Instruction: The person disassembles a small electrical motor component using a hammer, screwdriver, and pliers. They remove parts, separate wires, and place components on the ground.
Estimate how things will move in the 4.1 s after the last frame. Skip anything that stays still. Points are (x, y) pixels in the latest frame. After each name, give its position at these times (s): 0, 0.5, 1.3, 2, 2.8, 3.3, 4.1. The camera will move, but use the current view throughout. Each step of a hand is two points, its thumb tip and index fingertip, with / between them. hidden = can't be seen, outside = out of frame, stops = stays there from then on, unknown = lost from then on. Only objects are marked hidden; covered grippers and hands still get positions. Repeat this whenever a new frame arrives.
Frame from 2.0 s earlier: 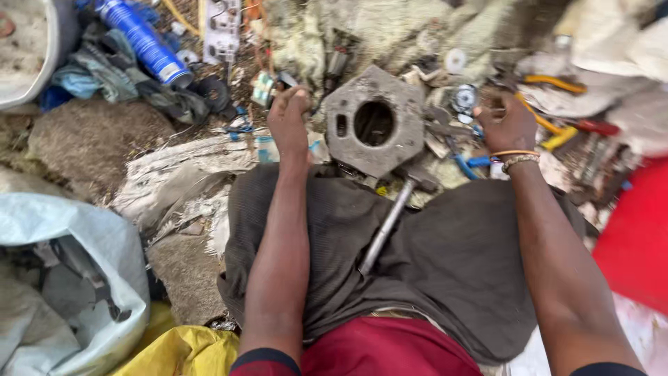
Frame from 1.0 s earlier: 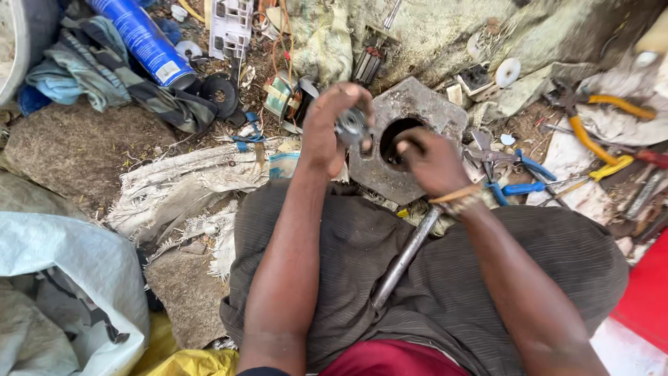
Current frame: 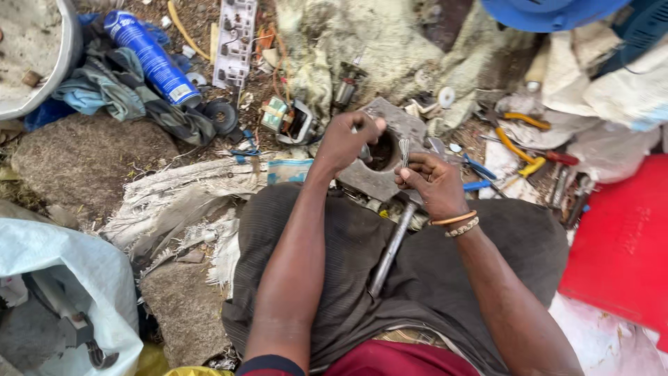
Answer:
round silver motor end cap: (364, 144) (360, 163) hidden hidden hidden hidden (337, 126)
small thin metal piece: (404, 151) (388, 172) (407, 175) (425, 178) (408, 188) (400, 177) hidden
left hand: (379, 127)/(377, 133) (383, 168)/(381, 159) (397, 162)/(389, 158) (418, 178)/(412, 171) (401, 178)/(398, 173) (403, 178)/(405, 172) (348, 115)/(338, 105)
right hand: (405, 170)/(407, 154) (398, 184)/(391, 170) (419, 191)/(431, 169) (434, 184)/(436, 174) (410, 196)/(418, 186) (413, 184)/(417, 172) (420, 181)/(420, 175)

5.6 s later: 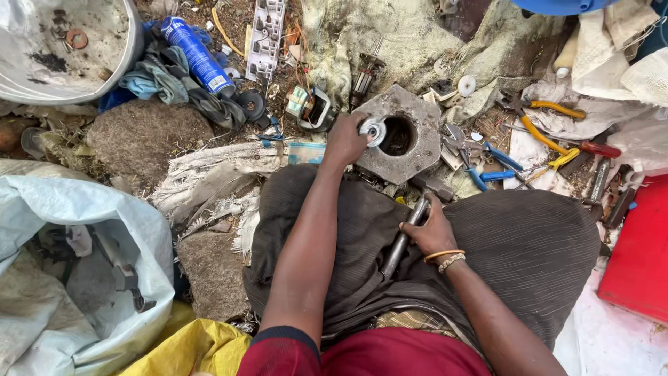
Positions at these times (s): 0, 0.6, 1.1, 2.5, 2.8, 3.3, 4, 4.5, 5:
steel-handled hammer: (407, 232) (430, 228) (416, 233) stops
round silver motor end cap: (373, 132) (369, 146) stops
thick steel chisel: (599, 180) (599, 180) (599, 180) (599, 180) (599, 180) (599, 180) (585, 180) (552, 186) (317, 97)
left hand: (369, 139)/(365, 117) (355, 155)/(361, 152) (316, 151)/(310, 136) (347, 212)/(346, 210) (234, 150)/(247, 157) (205, 178)/(225, 186) (262, 202)/(240, 187) (457, 187)/(501, 164) (334, 101)/(327, 89)
right hand: (403, 226)/(428, 195) (423, 217)/(425, 203) (421, 218)/(436, 191) (534, 178)/(522, 170) (549, 203)/(526, 188) (481, 247)/(475, 236) (561, 181)/(576, 179) (542, 176)/(538, 164) (391, 160)/(403, 126)

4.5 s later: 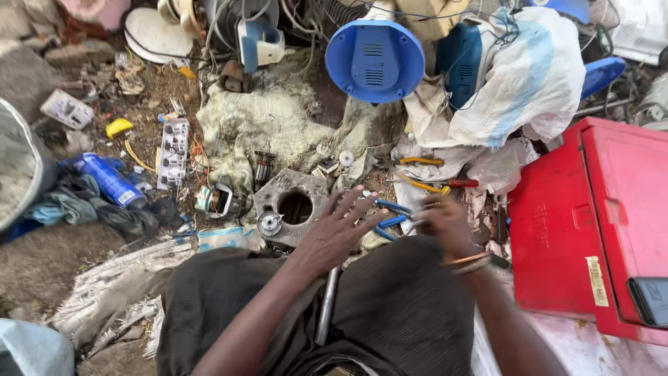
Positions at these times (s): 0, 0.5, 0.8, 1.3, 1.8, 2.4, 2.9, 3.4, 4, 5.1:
steel-handled hammer: (330, 292) (330, 292) (330, 292) (330, 292) (330, 292) (334, 293) (333, 291) (351, 274) (355, 273) (267, 193)
thick steel chisel: (423, 217) (212, 190) (208, 191) (231, 184) (248, 191) (253, 191) (252, 192) (261, 194) (264, 192) (273, 193)
left hand: (354, 238)/(377, 209) (239, 191)/(232, 183) (230, 189)/(230, 181) (264, 188)/(259, 178) (279, 195)/(269, 187) (280, 192)/(271, 182) (280, 192)/(269, 182) (284, 195)/(267, 182) (288, 193)/(268, 180) (295, 196)/(279, 179)
right hand: (425, 213)/(421, 205) (306, 230)/(309, 199) (285, 249)/(284, 211) (279, 239)/(286, 201) (340, 282)/(353, 265) (345, 278)/(354, 248) (343, 276)/(353, 245) (357, 261)/(369, 236) (360, 255)/(361, 253) (328, 168)/(328, 176)

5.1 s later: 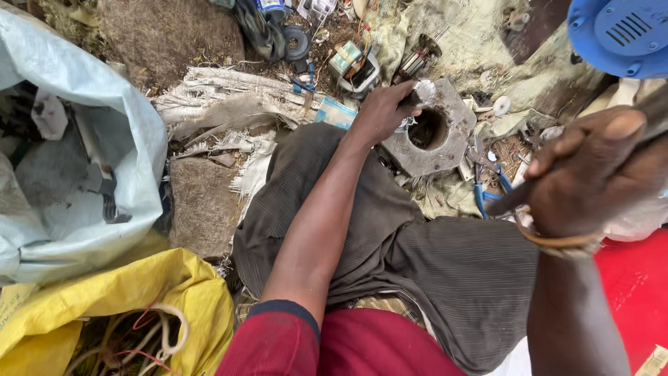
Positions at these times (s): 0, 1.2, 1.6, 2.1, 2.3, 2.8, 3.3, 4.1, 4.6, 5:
steel-handled hammer: (595, 157) (476, 152) (491, 153) (517, 148) (502, 131) (486, 142) (446, 223) (427, 206) stops
round silver motor end cap: (405, 122) (405, 122) (405, 122) (405, 122) (405, 122) (405, 122) (405, 122) (428, 114) (432, 120) (435, 124)
thick steel chisel: (416, 99) (413, 94) (417, 96) (415, 95) (412, 95) (411, 102) (387, 88) (412, 104) (417, 114) (414, 101)
left hand: (420, 111)/(414, 81) (418, 110)/(417, 80) (419, 108)/(416, 78) (415, 108)/(413, 84) (414, 103)/(413, 79) (413, 108)/(411, 80) (398, 98)/(388, 93) (410, 112)/(405, 102) (411, 117)/(417, 105) (417, 104)/(421, 96)
right hand: (575, 136)/(547, 139) (463, 135)/(467, 147) (455, 134)/(458, 151) (474, 132)/(474, 132) (486, 126)/(480, 148) (468, 134)/(462, 154) (429, 202)/(425, 215) (417, 122)/(420, 119) (418, 126)/(423, 114) (427, 129)/(436, 117)

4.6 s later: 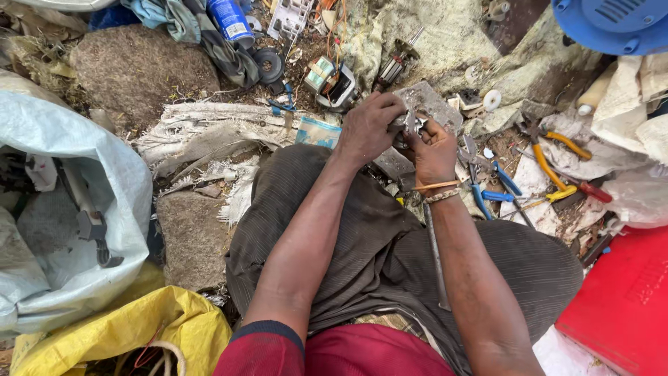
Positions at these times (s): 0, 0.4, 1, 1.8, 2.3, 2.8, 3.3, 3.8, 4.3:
steel-handled hammer: (433, 238) (433, 238) (433, 238) (433, 238) (433, 238) (433, 238) (433, 238) (433, 238) (403, 213)
round silver motor end cap: (413, 127) (420, 130) (397, 119) (382, 92) (374, 76) (403, 141) (398, 108) stops
thick steel chisel: (403, 119) (398, 106) (381, 100) (301, 90) (363, 77) (383, 118) (359, 72) (395, 70) (397, 71)
left hand: (398, 123)/(401, 110) (402, 109)/(404, 101) (396, 105)/(388, 90) (315, 69)/(313, 79) (382, 78)/(376, 77) (405, 132)/(396, 120) (372, 71)/(374, 66) (412, 75)/(409, 55) (413, 79)/(410, 58)
right hand: (407, 131)/(411, 118) (417, 132)/(426, 118) (413, 110)/(409, 100) (373, 57)/(361, 27) (397, 58)/(415, 31) (388, 158)/(416, 120) (382, 125)/(421, 102) (409, 174)/(431, 157) (388, 220)/(402, 214)

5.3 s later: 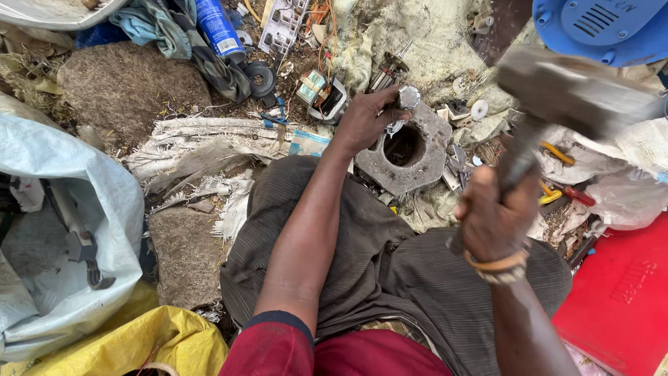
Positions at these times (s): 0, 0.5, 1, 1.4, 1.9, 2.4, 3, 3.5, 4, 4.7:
steel-handled hammer: (519, 157) (502, 172) (423, 230) stops
round silver motor end cap: (395, 125) (395, 125) (395, 125) (361, 42) hidden hidden hidden hidden hidden hidden
thick steel chisel: (403, 103) (386, 88) (255, 80) (284, 81) (291, 80) (276, 82) (282, 80) (289, 86) (299, 81) (319, 81)
small round metal bearing piece: hidden hidden hidden hidden hidden hidden hidden (347, 157) (453, 118) (432, 101)
left hand: (407, 115)/(401, 86) (395, 96)/(391, 78) (274, 69)/(271, 64) (296, 70)/(297, 70) (300, 67)/(302, 65) (283, 69)/(289, 69) (288, 67)/(293, 69) (302, 70)/(300, 69) (313, 69)/(315, 73) (334, 73)/(335, 74)
right hand: (471, 168)/(492, 143) (475, 190)/(475, 178) (421, 164)/(431, 155) (355, 49)/(362, 44) (411, 120)/(410, 111) outside (367, 176)/(353, 169) (352, 165)/(354, 143) (470, 127)/(463, 108) (448, 99)/(431, 88)

